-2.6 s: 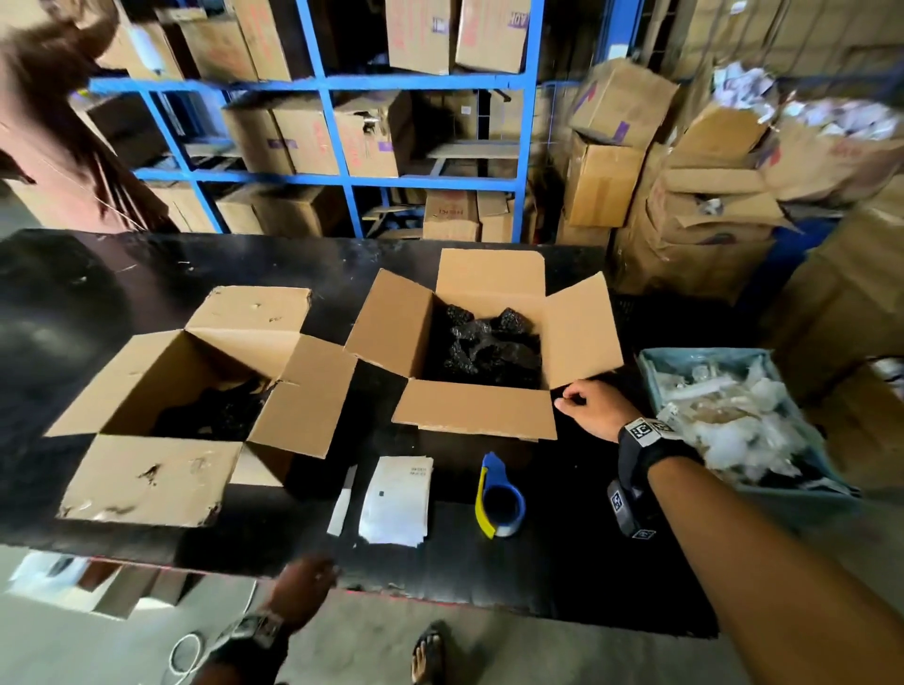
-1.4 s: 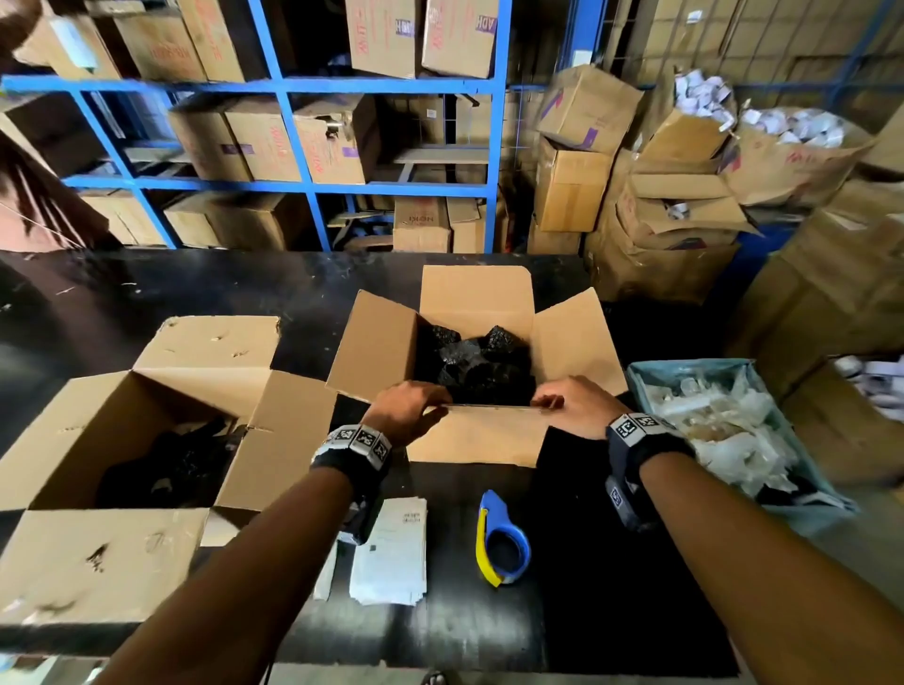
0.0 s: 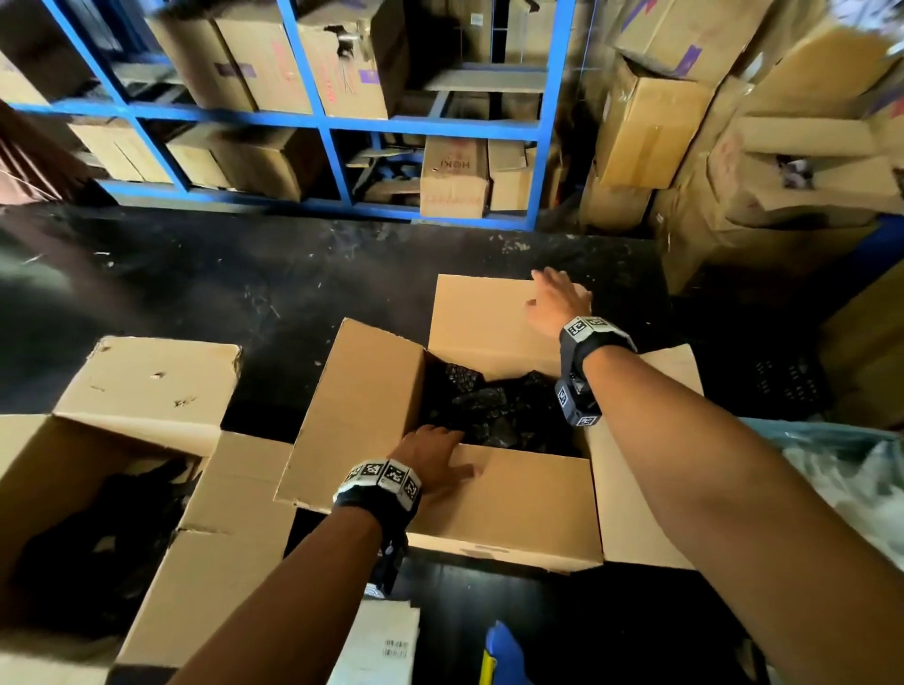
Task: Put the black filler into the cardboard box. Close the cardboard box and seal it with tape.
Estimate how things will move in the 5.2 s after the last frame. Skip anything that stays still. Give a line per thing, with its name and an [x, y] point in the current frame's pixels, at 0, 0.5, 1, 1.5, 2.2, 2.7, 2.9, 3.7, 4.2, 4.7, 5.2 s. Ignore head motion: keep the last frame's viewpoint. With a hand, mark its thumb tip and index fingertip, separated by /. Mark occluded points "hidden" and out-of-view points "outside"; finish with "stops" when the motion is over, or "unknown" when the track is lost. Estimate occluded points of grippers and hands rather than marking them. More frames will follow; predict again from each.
light brown cardboard box: [497, 431] [497, 446] [502, 451] [497, 455] [480, 459] [485, 463] [490, 471] [498, 463] [496, 456] [524, 486] [509, 521]
left hand: [477, 466]/[462, 429] [473, 471]/[471, 434] [480, 479]/[472, 418] [498, 488]/[480, 427] [461, 492]/[459, 437] [334, 435]/[316, 405] [365, 412]/[372, 395] [530, 531]/[492, 455] [530, 544]/[492, 455] [461, 513]/[458, 444] [429, 489]/[418, 439]
right hand: [529, 303]/[533, 276] [546, 351]/[534, 345] [528, 457]/[524, 442] [704, 461]/[733, 439] [523, 468]/[521, 438] [513, 487]/[511, 445] [513, 487]/[510, 447] [537, 442]/[544, 408] [497, 383]/[508, 356] [585, 437]/[620, 435] [572, 527]/[617, 492]

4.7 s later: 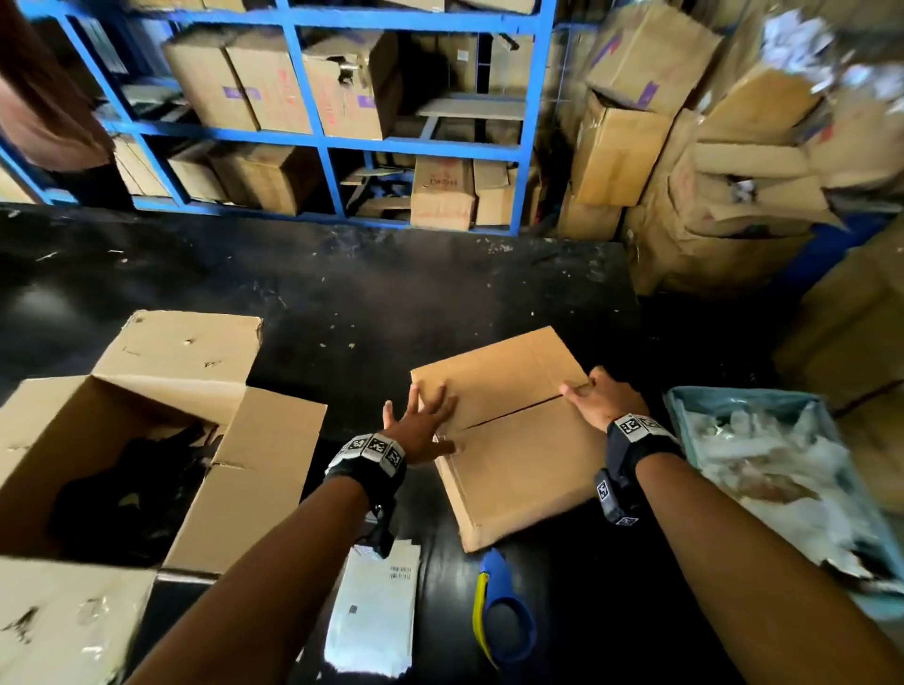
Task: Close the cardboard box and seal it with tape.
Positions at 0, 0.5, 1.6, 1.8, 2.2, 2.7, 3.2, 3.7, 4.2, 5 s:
light brown cardboard box: [511, 431] [503, 448] [509, 443] [509, 445] [507, 448] [505, 455] [509, 454] [503, 453] [509, 461] [509, 461]
blue and yellow tape dispenser: [501, 613] [501, 613] [501, 613] [501, 613] [501, 613] [497, 611] [496, 591] [535, 564] [519, 419] [488, 379]
left hand: [458, 450]/[455, 395] [431, 427]/[421, 390] [363, 519]/[354, 499] [400, 501]/[383, 460] [437, 508]/[429, 461] [440, 511]/[432, 464] [441, 509]/[433, 462] [437, 511]/[430, 460] [448, 412]/[460, 426] [441, 373]/[452, 378]
right hand: [561, 386]/[591, 387] [551, 455]/[588, 428] [476, 461]/[500, 428] [466, 470]/[500, 431] [481, 483]/[508, 442] [489, 609]/[513, 586] [474, 636]/[518, 597] [543, 621]/[527, 582] [539, 436]/[541, 447] [480, 370]/[498, 387]

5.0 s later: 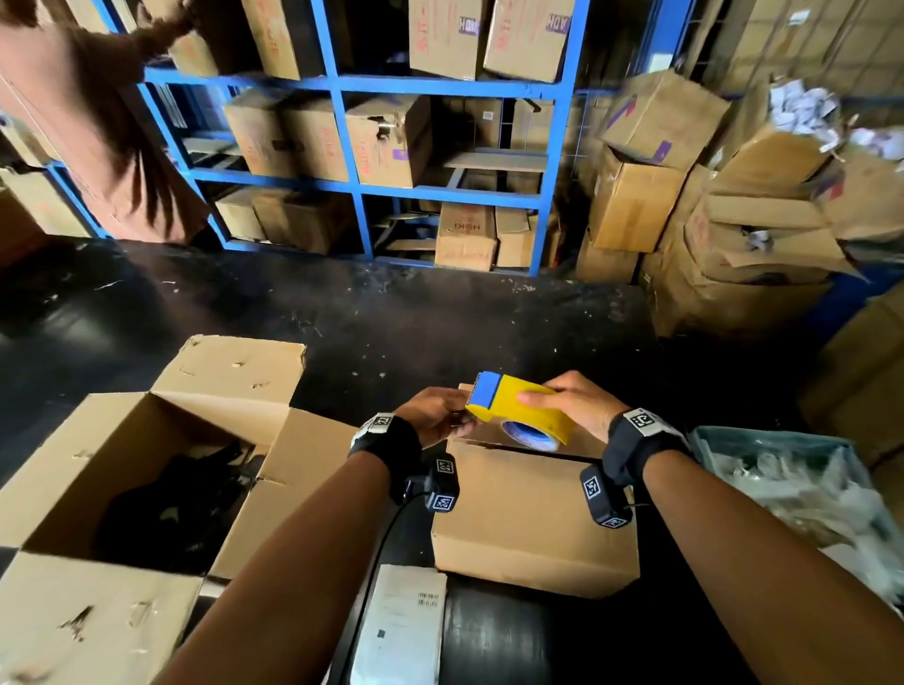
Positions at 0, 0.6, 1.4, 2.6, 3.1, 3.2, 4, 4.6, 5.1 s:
blue and yellow tape dispenser: [517, 408] [516, 403] [519, 417] [529, 446] [528, 449] [528, 449] [528, 447] [527, 448] [605, 454]
left hand: [475, 400]/[485, 405] [474, 393]/[482, 395] [411, 393]/[415, 396] [407, 442]/[412, 449] [438, 465]/[440, 475] [439, 468]/[444, 479] [448, 438]/[439, 425] [481, 462]/[480, 429] [479, 463]/[476, 429]
right hand: [514, 396]/[529, 414] [514, 385]/[543, 410] [507, 392]/[546, 413] [509, 428]/[549, 438] [508, 430]/[550, 437] [508, 430]/[552, 435] [506, 427]/[554, 433] [513, 428]/[556, 439] [591, 431]/[631, 443]

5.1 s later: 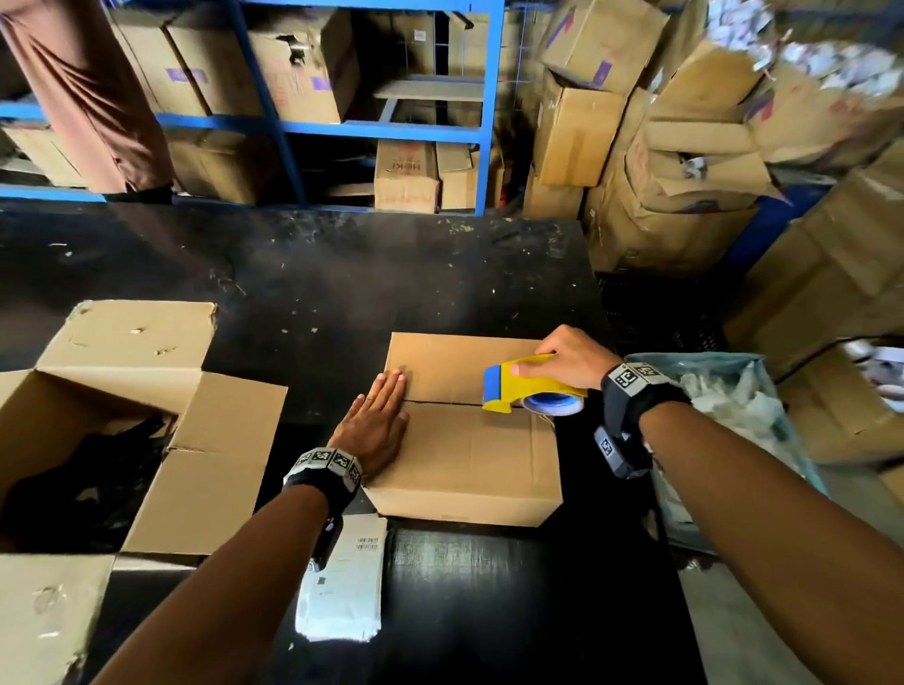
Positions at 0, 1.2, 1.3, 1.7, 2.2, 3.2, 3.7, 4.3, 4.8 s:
blue and yellow tape dispenser: [531, 388] [538, 398] [541, 398] [596, 402] [602, 404] [651, 407] [618, 412] [601, 467] [618, 425]
left hand: [406, 410]/[404, 376] [480, 431]/[470, 390] [479, 432]/[470, 390] [481, 430]/[470, 388] [520, 423]/[509, 385] [532, 421]/[524, 386] [542, 416]/[526, 383] [542, 418]/[522, 382] [549, 410]/[527, 373]
right hand: [512, 367]/[553, 376] [509, 376]/[545, 393] [515, 377]/[556, 390] [567, 382]/[606, 393] [566, 383]/[594, 388] [616, 417]/[604, 381] [581, 429]/[574, 399] [582, 478]/[582, 439] [603, 434]/[585, 419]

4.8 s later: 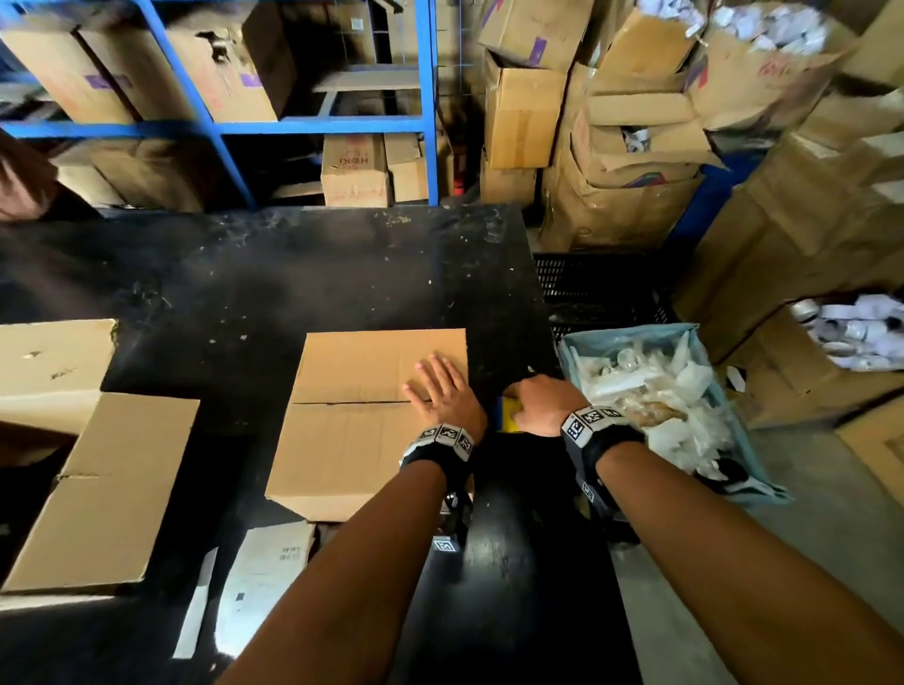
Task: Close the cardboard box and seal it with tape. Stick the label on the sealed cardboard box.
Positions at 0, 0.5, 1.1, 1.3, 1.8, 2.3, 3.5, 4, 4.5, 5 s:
blue and yellow tape dispenser: [517, 410] [530, 481] [465, 585] [456, 584] [433, 603] [402, 629] stops
white shipping label: [261, 583] [261, 583] [261, 583] [261, 583] [261, 583] [261, 583] [261, 583] [261, 583] [261, 583] outside
left hand: [467, 399]/[444, 363] [471, 412]/[442, 372] [400, 495]/[387, 432] [399, 495]/[387, 432] [346, 464]/[328, 419] [339, 462]/[321, 468] [327, 450]/[289, 440] [275, 538]/[261, 529] [249, 591]/[234, 591] [228, 574]/[226, 582]
right hand: [512, 419]/[501, 405] [534, 466]/[533, 441] [482, 578]/[489, 539] [460, 580]/[477, 543] [416, 475]/[450, 442] [452, 427]/[514, 412] [355, 463]/[385, 417] [331, 496]/[337, 450] [326, 501]/[336, 449] [319, 506]/[335, 449]

